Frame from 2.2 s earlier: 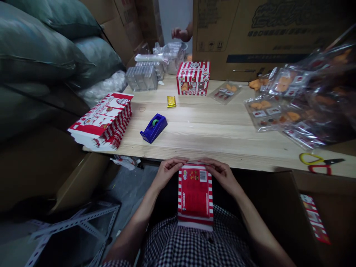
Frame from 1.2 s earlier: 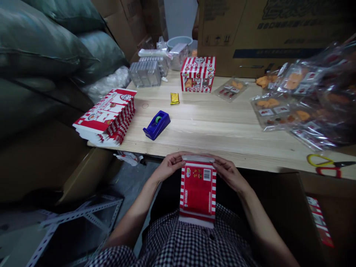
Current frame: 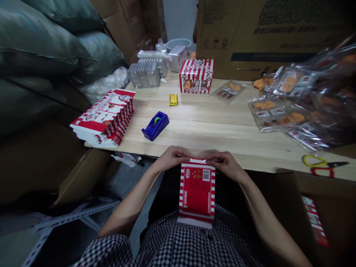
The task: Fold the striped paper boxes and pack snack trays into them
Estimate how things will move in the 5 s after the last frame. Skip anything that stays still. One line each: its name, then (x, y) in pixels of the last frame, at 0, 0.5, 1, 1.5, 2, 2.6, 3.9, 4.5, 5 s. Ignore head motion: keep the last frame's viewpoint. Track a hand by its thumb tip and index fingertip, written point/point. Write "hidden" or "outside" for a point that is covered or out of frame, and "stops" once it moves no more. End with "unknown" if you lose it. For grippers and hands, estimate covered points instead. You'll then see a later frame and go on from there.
red striped paper box: (197, 191) (198, 192) (198, 195) (199, 189) (198, 194) (204, 184) (195, 180) (192, 178) (199, 170)
left hand: (192, 161)/(193, 160) (192, 162)/(197, 162) (187, 172)/(195, 165) (187, 170)/(192, 169) (196, 182)/(198, 177) (189, 166)/(190, 163) (150, 128)/(148, 131) (145, 134)/(144, 136) (159, 154)/(160, 152)
right hand: (206, 163)/(203, 160) (207, 164)/(206, 163) (214, 171)/(207, 167) (217, 177)/(209, 170) (213, 180)/(209, 174) (222, 161)/(221, 160) (211, 168)/(208, 163) (213, 171)/(212, 163) (217, 181)/(212, 170)

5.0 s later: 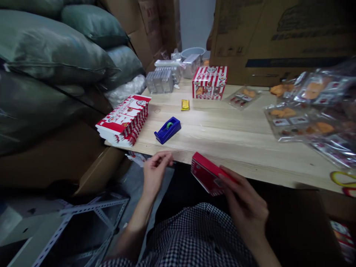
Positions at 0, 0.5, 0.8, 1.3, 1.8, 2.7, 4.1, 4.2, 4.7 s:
red striped paper box: (209, 175) (202, 175) (204, 173) (206, 186) (212, 162) (208, 144) (208, 158) (209, 159) (210, 164)
plastic-wrapped snack tray: (288, 122) (288, 122) (288, 122) (288, 122) (288, 122) (285, 116) (161, 168) (162, 167) (165, 167)
left hand: (171, 157)/(171, 155) (199, 173)/(186, 157) (201, 172)/(192, 163) (203, 177)/(204, 155) (200, 154)/(202, 149) (192, 147)/(192, 138) (155, 162)/(156, 157) (155, 161)/(155, 156) (157, 160)/(153, 154)
right hand: (228, 189)/(223, 177) (215, 192)/(208, 181) (217, 189)/(209, 177) (225, 179)/(220, 172) (240, 153)/(240, 148) (297, 118)/(297, 119) (212, 174)/(193, 145) (211, 176)/(193, 146) (204, 180)/(192, 151)

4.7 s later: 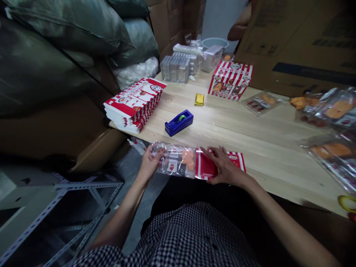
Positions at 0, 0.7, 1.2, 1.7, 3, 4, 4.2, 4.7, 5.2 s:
red striped paper box: (219, 165) (219, 165) (218, 166) (211, 165) (208, 195) stops
left hand: (165, 151)/(160, 144) (164, 149)/(157, 140) (175, 156)/(171, 146) (178, 151)/(173, 142) (209, 168)/(214, 166) (200, 169)/(203, 161) (195, 162)/(196, 158) (201, 167)/(201, 163) (202, 172)/(203, 167)
right hand: (209, 180)/(202, 149) (210, 178)/(202, 151) (208, 181)/(200, 154) (200, 178)/(196, 151) (225, 172)/(221, 163) (228, 178)/(227, 177) (228, 179)/(227, 177) (223, 180)/(223, 185) (229, 179)/(231, 171)

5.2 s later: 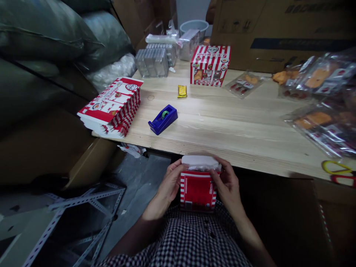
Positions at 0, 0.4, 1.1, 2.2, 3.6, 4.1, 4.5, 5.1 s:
red striped paper box: (198, 187) (198, 186) (200, 192) (200, 186) (198, 185) (203, 195) stops
left hand: (190, 167)/(191, 161) (190, 163)/(190, 159) (204, 171)/(215, 164) (192, 161)/(191, 154) (188, 161)/(183, 158) (195, 171)/(196, 164) (185, 169)/(185, 161) (190, 164)/(187, 162)
right hand: (216, 168)/(218, 159) (218, 161)/(216, 157) (205, 174)/(204, 159) (216, 166)/(215, 162) (214, 168)/(219, 164) (222, 170)/(223, 164) (221, 173)/(221, 166) (220, 171)/(220, 172)

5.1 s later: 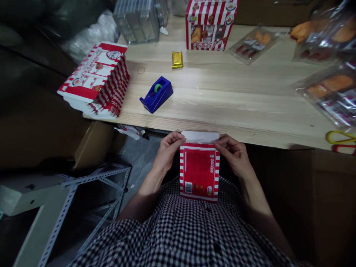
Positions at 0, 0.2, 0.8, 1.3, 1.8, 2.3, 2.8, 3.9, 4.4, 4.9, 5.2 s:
left hand: (187, 141)/(183, 139) (188, 141)/(182, 137) (188, 140)/(185, 144) (187, 142)/(193, 135) (190, 140)/(197, 143) (196, 143)/(199, 140) (195, 138)/(199, 138) (199, 142)/(204, 143) (201, 143)/(202, 144) (207, 142)/(207, 143) (201, 147)/(207, 142)
right hand: (217, 146)/(217, 147) (219, 147)/(220, 148) (216, 144)/(218, 147) (215, 143)/(218, 130) (221, 146)/(221, 151) (213, 143)/(209, 140) (210, 140)/(209, 140) (213, 143)/(209, 140) (218, 144)/(210, 141) (217, 144)/(214, 142) (223, 151)/(220, 145)

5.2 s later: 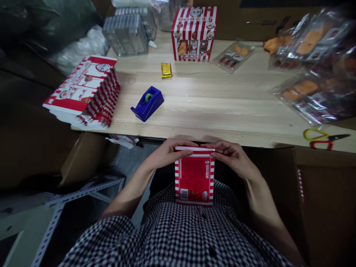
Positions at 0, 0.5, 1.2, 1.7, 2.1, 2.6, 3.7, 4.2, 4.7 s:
red striped paper box: (195, 175) (196, 176) (194, 177) (194, 176) (193, 177) (199, 173) (196, 163) (184, 165) (180, 161)
left hand: (193, 152)/(198, 147) (184, 152)/(191, 147) (182, 154)/(189, 147) (178, 155)/(184, 151) (181, 151)/(188, 149) (132, 104)/(131, 103) (137, 115)/(134, 119) (167, 149)/(170, 145) (177, 156)/(170, 143)
right hand: (214, 155)/(210, 149) (216, 157)/(214, 154) (212, 154)/(211, 152) (209, 155)/(201, 151) (203, 155)/(200, 152) (213, 153)/(211, 151) (211, 150)/(211, 147) (193, 160)/(189, 160) (184, 157)/(184, 160)

